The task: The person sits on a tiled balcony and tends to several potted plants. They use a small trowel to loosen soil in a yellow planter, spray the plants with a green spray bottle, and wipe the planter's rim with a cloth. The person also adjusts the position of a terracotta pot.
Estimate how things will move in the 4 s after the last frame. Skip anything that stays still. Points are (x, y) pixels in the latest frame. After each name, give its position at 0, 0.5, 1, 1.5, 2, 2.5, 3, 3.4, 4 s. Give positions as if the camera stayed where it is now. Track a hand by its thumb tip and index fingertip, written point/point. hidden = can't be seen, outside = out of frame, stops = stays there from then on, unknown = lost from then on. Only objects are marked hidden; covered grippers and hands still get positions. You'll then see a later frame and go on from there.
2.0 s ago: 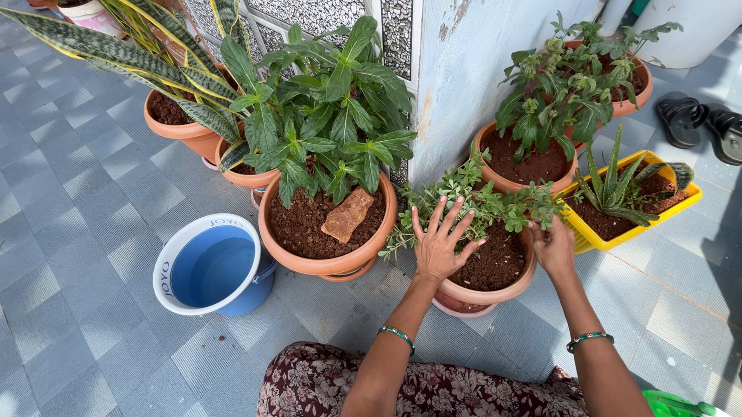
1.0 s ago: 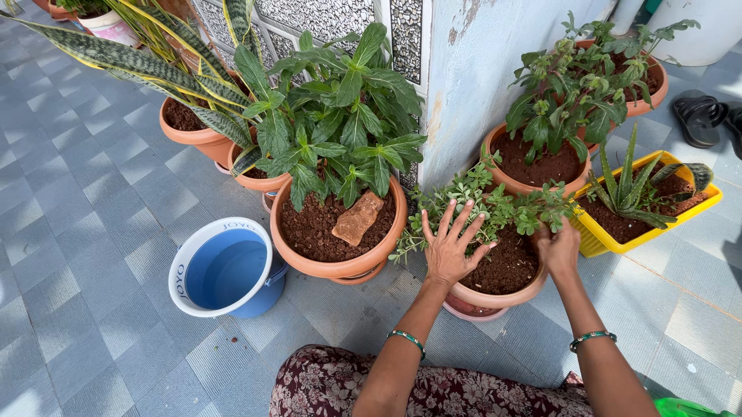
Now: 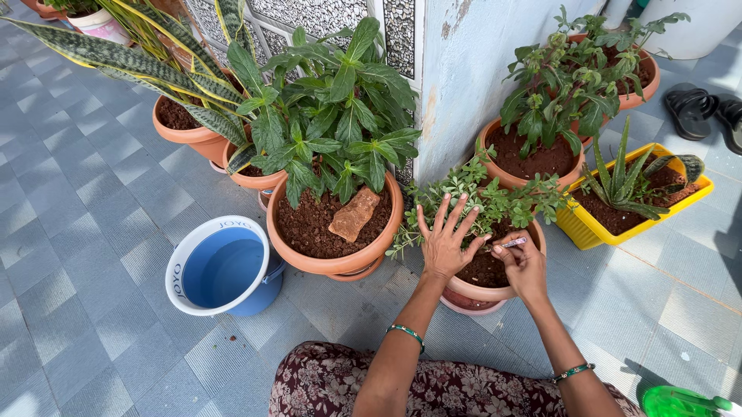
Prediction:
small pink-handled digging knife: (506, 246) (500, 267) (513, 242) (517, 259) (531, 232) (523, 235) (534, 237) (535, 228) (517, 254)
right hand: (495, 253)/(498, 247) (496, 259)/(499, 253) (505, 255)/(506, 244) (515, 258)/(517, 243) (526, 248)/(529, 243) (523, 243)/(528, 235) (528, 241)/(534, 236) (533, 233)/(531, 211) (513, 252)/(515, 245)

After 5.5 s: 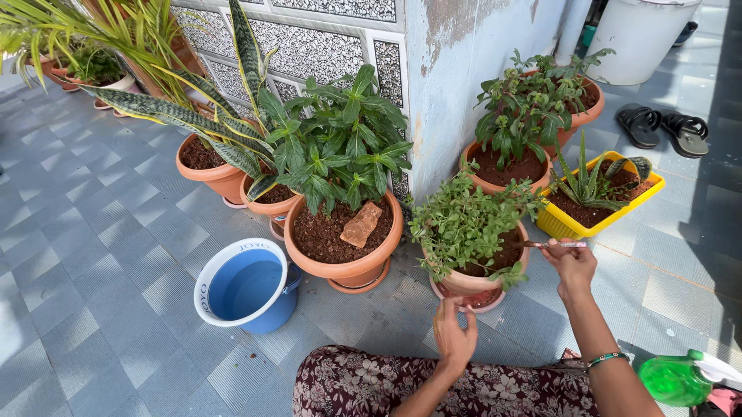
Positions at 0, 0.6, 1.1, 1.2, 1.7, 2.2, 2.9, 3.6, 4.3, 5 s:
terracotta pot with small-leaved trailing plant: (474, 242) (491, 255) (502, 254) stops
small pink-handled digging knife: (552, 244) (612, 288) (624, 287) (622, 287) (598, 283) (551, 261) (550, 264) (548, 263) (538, 271) (554, 250)
left hand: (469, 308)/(461, 296) (489, 288)/(471, 281) (559, 306)/(552, 307) (549, 320)/(549, 314) (507, 269)/(521, 246) (501, 268)/(513, 240) (492, 269)/(513, 239) stops
right hand: (552, 243)/(557, 241) (630, 290)/(626, 289) (642, 290)/(637, 290) (641, 289)/(634, 289) (616, 285)/(612, 285) (538, 263)/(544, 259) (535, 270)/(540, 265) (531, 267)/(535, 262) (527, 271)/(528, 269) (542, 259)/(546, 255)

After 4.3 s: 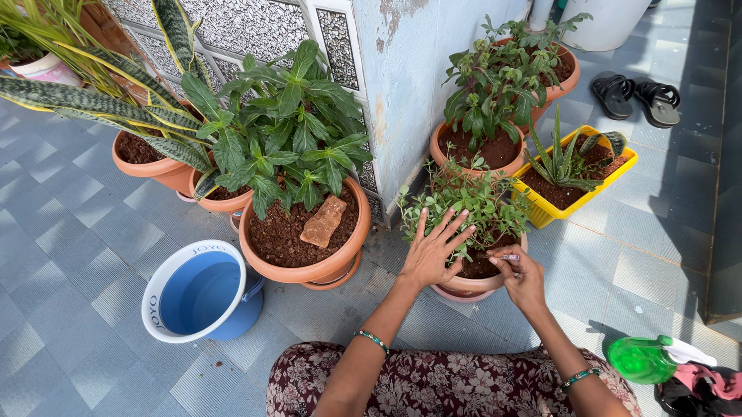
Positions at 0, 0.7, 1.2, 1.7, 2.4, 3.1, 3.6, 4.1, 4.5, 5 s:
small pink-handled digging knife: (503, 257) (520, 235) (501, 249) (521, 230) (526, 228) (506, 246) (548, 247) (512, 292) (503, 284) (543, 234)
left hand: (457, 259)/(474, 226) (458, 260)/(475, 226) (458, 259)/(474, 226) (457, 260)/(473, 227) (458, 261)/(473, 227) (458, 262)/(475, 228) (483, 339)/(493, 314) (401, 244)/(403, 245) (415, 245)/(416, 244) (476, 286)/(468, 286)
right hand: (492, 258)/(493, 256) (507, 245)/(512, 240) (498, 248)/(502, 243) (509, 243)/(512, 239) (515, 236)/(519, 232) (503, 244)/(505, 240) (546, 247)/(548, 245) (522, 285)/(508, 284) (513, 274)/(503, 272) (551, 223)/(543, 226)

